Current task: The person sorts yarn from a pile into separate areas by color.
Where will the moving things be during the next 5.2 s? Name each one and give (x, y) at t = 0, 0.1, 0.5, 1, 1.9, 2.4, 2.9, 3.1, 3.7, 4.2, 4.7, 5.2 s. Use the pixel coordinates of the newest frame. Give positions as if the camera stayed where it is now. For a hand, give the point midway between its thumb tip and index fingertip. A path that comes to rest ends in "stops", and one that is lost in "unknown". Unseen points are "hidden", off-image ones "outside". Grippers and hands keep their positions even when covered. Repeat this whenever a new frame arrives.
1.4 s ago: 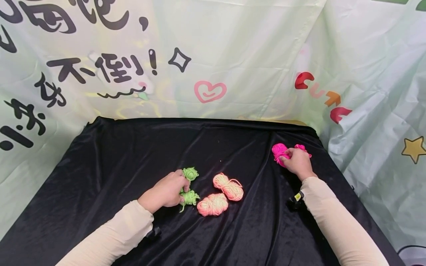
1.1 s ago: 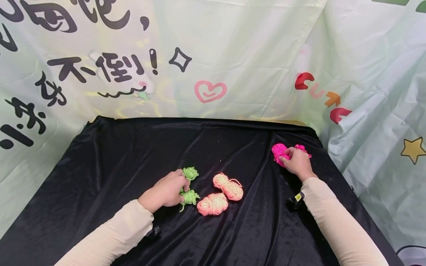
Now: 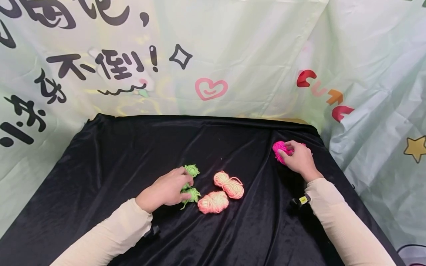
peach yarn skein: (229, 185) (229, 185) (229, 185) (229, 185) (228, 185) (228, 186) (229, 184) (229, 183) (230, 179) (230, 175) (232, 170) (234, 167)
left hand: (194, 194) (196, 193) (206, 195) (218, 202) (217, 207) stops
right hand: (286, 149) (282, 149) (264, 157) (246, 172) (232, 188) (232, 188) (234, 186) (234, 185) (235, 181) (235, 176) (237, 171) (238, 168)

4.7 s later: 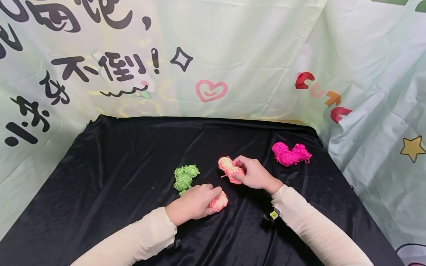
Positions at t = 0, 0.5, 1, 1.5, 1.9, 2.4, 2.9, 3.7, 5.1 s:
peach yarn skein: (232, 170) (233, 167) (235, 164) (235, 162) (236, 161) (238, 159) (241, 157) (245, 154) (248, 153)
peach yarn skein: (217, 202) (217, 202) (218, 201) (218, 198) (219, 195) (221, 190) (222, 184) (223, 175) (228, 160)
left hand: (219, 206) (219, 206) (219, 204) (220, 201) (219, 198) (223, 193) (224, 187) (225, 178) (232, 162)
right hand: (237, 171) (238, 168) (240, 165) (241, 162) (242, 161) (243, 159) (245, 157) (250, 153) (252, 152)

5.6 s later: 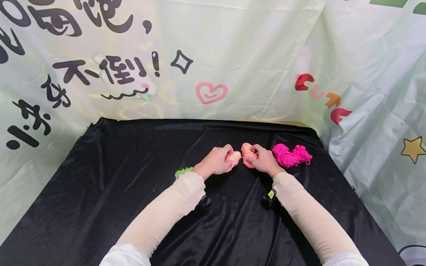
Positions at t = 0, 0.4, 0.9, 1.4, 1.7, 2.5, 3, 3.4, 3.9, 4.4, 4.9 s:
left hand: (235, 159) (239, 156) (239, 153) (240, 152) (242, 152) (241, 155) (242, 159) (243, 161) (242, 159) (241, 157) (239, 152)

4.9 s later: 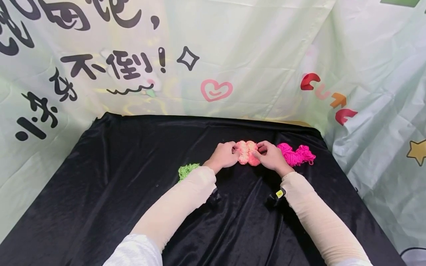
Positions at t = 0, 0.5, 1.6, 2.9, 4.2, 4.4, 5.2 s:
left hand: (243, 150) (234, 146) (205, 160) (196, 195) (192, 190) stops
right hand: (259, 150) (257, 145) (235, 154) (203, 168) (194, 173) (194, 173) (190, 167)

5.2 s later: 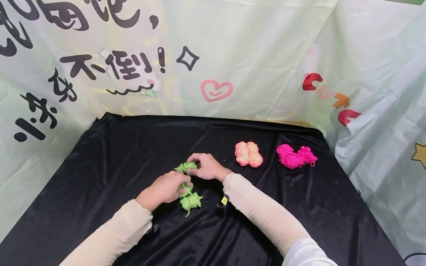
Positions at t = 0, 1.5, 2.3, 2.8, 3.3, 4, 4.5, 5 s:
small green yarn bundle: (187, 168) (188, 160) (189, 156) (190, 153) (191, 151) (192, 150) stops
small green yarn bundle: (185, 188) (186, 187) (186, 186) (185, 181) (183, 172) (179, 160) (176, 154) (176, 151)
left hand: (190, 192) (192, 192) (193, 190) (193, 186) (191, 175) (186, 163) (183, 155) (183, 153)
right hand: (190, 168) (191, 161) (193, 155) (194, 153) (195, 151) (196, 150) stops

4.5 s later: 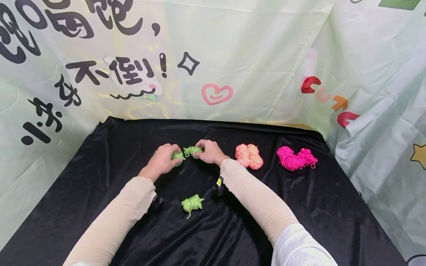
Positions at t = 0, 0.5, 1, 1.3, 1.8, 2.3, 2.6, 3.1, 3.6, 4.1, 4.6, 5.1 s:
small green yarn bundle: (177, 157) (177, 153) (179, 151) (180, 151) (181, 151) (184, 151) stops
left hand: (184, 157) (184, 155) (185, 153) (186, 153) (186, 151) (188, 151) (188, 151) (191, 151) (190, 152) (190, 151) (187, 150) (185, 154)

